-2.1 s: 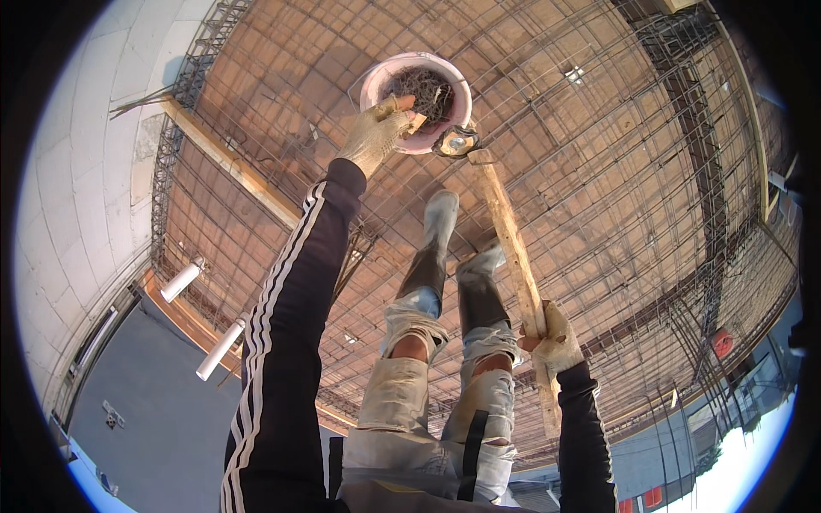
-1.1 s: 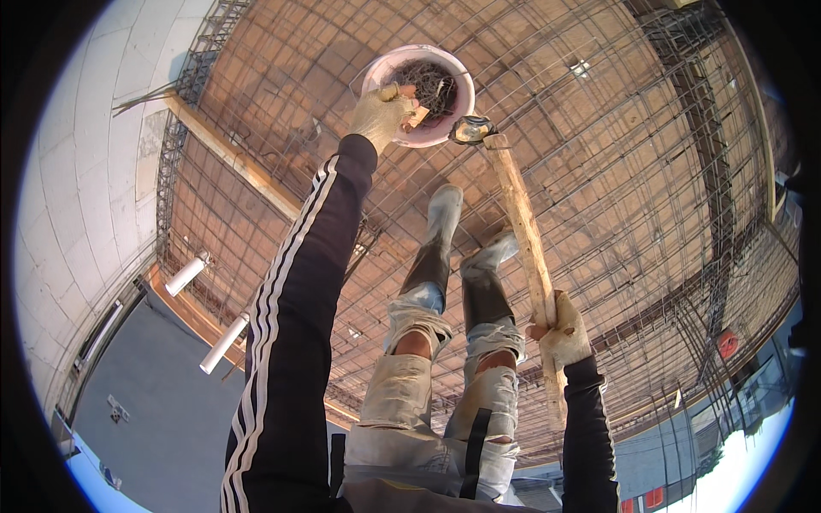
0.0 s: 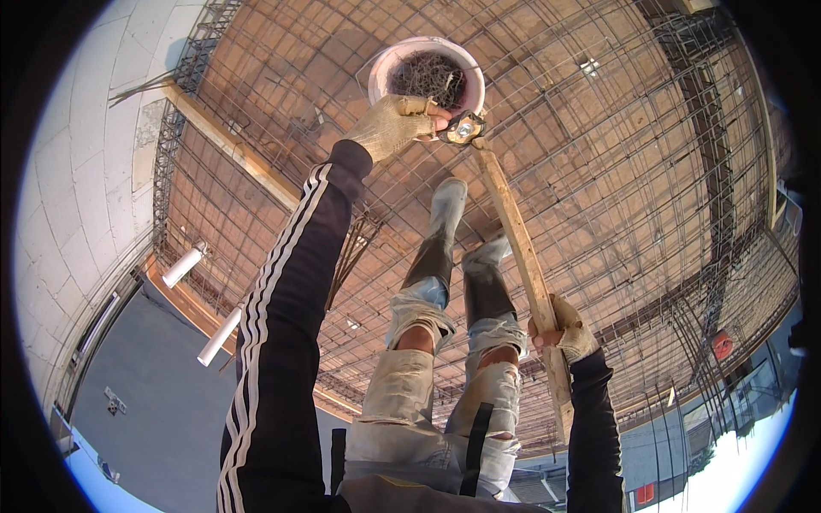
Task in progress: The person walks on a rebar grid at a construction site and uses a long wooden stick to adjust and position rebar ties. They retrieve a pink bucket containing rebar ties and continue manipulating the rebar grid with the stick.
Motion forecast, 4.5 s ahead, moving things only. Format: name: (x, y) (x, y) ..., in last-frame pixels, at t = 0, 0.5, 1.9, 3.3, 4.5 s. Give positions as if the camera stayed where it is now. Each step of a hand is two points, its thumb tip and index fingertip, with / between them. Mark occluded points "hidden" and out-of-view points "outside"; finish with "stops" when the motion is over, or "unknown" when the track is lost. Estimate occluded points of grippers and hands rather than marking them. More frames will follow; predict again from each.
left hand: (443, 123)/(448, 117) (453, 123)/(448, 123) (460, 125)/(459, 122) (468, 123)/(472, 122) (427, 99)/(420, 92)
right hand: (534, 342)/(534, 309) (531, 345)/(528, 311) (515, 321)/(520, 294) (516, 319)/(534, 293) (515, 322)/(531, 305)

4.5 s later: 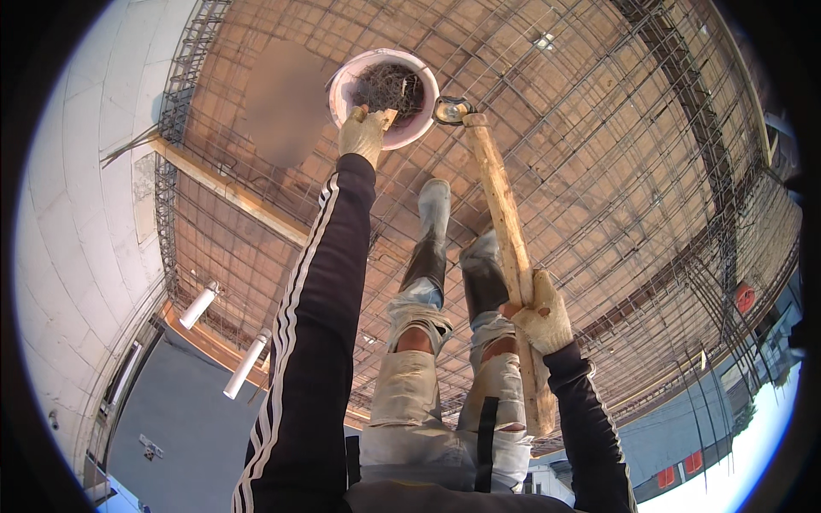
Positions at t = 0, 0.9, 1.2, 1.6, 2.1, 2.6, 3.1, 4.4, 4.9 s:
long wooden stick with round magnet head: (511, 237) (524, 271) (528, 281) (532, 294) (533, 286) (521, 271) (510, 273) (500, 290) (491, 306)
left hand: (382, 109)/(377, 104) (398, 198)/(429, 175) (441, 218)/(459, 199) (452, 229)/(464, 207) (444, 214)/(453, 208) (419, 179)/(427, 174) (406, 164)/(411, 164) (410, 176)/(420, 157) (404, 178)/(416, 160)
right hand: (505, 309)/(520, 288) (553, 336)/(571, 323) (557, 343)/(574, 331) (553, 346)/(570, 332) (547, 365)/(562, 339) (535, 364)/(551, 333) (526, 371)/(530, 341) (535, 385)/(522, 356) (530, 394)/(509, 374)

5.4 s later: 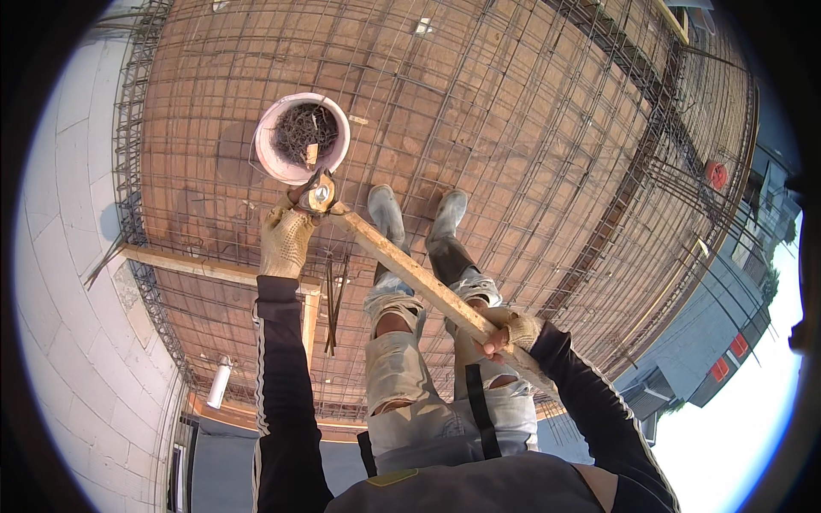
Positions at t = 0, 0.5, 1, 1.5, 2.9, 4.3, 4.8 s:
long wooden stick with round magnet head: (421, 280) (413, 294) (493, 270) (511, 238) (421, 181) (484, 218) (525, 237)
left hand: (295, 204)/(302, 186) (366, 252)/(389, 248) (468, 220)/(472, 222) (420, 318)/(414, 298) (397, 313)/(392, 303) (403, 311)/(398, 300) (403, 310)/(400, 301)
right hand: (483, 352)/(475, 343) (440, 353)/(452, 355) (511, 391)/(520, 369) (507, 298)/(507, 291) (377, 186)/(394, 197) (460, 274)/(478, 253) (522, 304)/(519, 287)

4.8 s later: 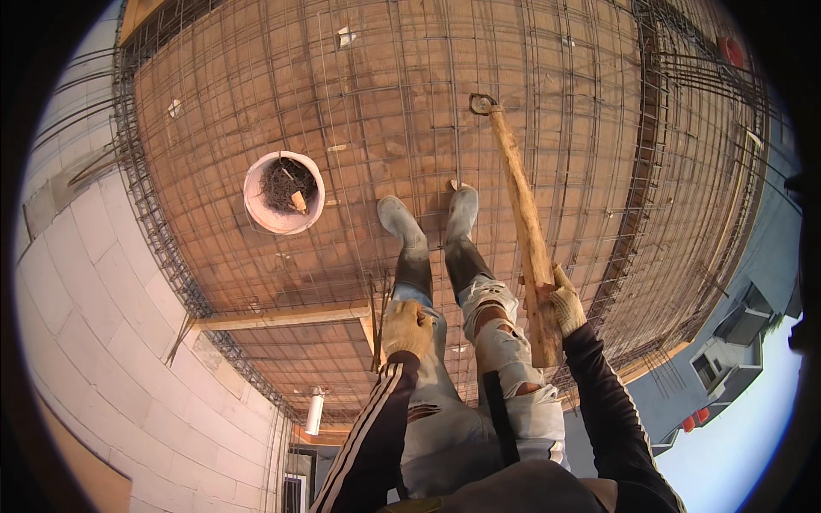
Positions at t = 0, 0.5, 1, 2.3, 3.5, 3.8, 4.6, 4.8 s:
long wooden stick with round magnet head: (523, 205) (551, 211) (560, 166) (544, 57) (538, 47) (545, 67) (463, 54) (451, 44)
left hand: (423, 319)/(418, 310) (422, 309)/(414, 302) (407, 291)/(397, 284) (448, 229)/(438, 219) (454, 241)/(443, 228) (456, 236)/(443, 224) stops
right hand: (539, 285)/(538, 263) (548, 304)/(542, 281) (564, 222)/(547, 214) (552, 73)/(541, 82) (558, 64)/(550, 70) (570, 103)/(561, 107) (499, 79)/(471, 88) (479, 59)/(449, 70)

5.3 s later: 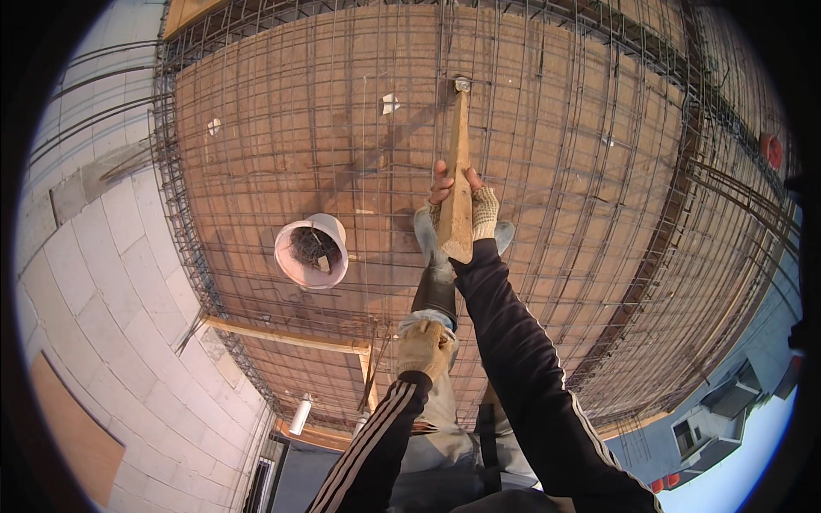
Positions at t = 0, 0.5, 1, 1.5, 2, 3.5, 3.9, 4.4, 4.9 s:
long wooden stick with round magnet head: (459, 164) (455, 161) (458, 164) (449, 175) (455, 196) (526, 62) (544, 60) (526, 59) (542, 55)
right hand: (476, 168)/(454, 165) (461, 171)/(444, 172) (456, 184)/(446, 188) (459, 192)/(441, 186) (460, 235)/(441, 227) (540, 69)/(540, 74) (549, 77)/(553, 72) (532, 74)/(538, 71) (553, 70)/(559, 66)

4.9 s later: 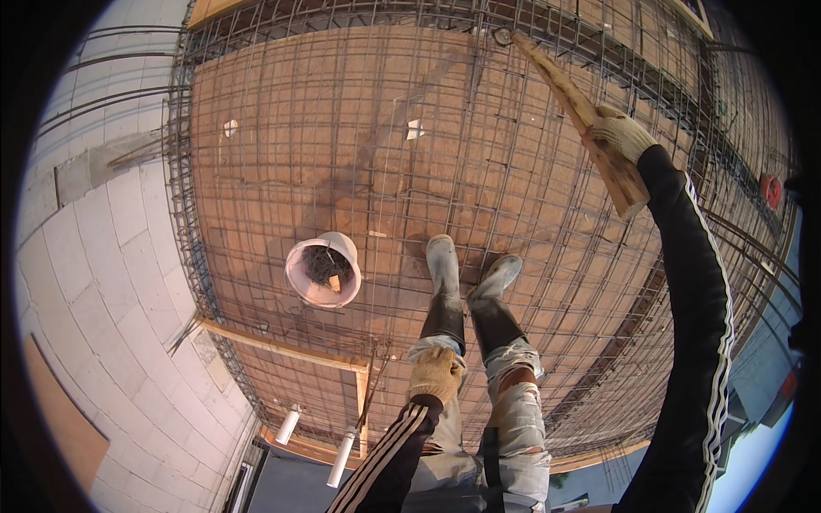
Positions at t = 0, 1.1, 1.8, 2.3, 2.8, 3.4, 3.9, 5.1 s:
long wooden stick with round magnet head: (576, 106) (564, 115) (592, 116) (673, 215) (682, 168) (681, 173) (681, 185) (630, 96)
left hand: (456, 366)/(450, 354) (457, 366)/(452, 357) (458, 366)/(452, 353) (443, 305)/(435, 298) (487, 80)/(478, 82) (501, 72)/(491, 70) (489, 61)/(489, 67) (342, 283)/(338, 285)
right hand: (586, 123)/(589, 117) (562, 139)/(572, 123) (609, 147)/(609, 131) (675, 294)/(672, 265) (684, 236)/(677, 230) (689, 238)/(682, 239) (685, 240)/(681, 245) (696, 245)/(684, 198)

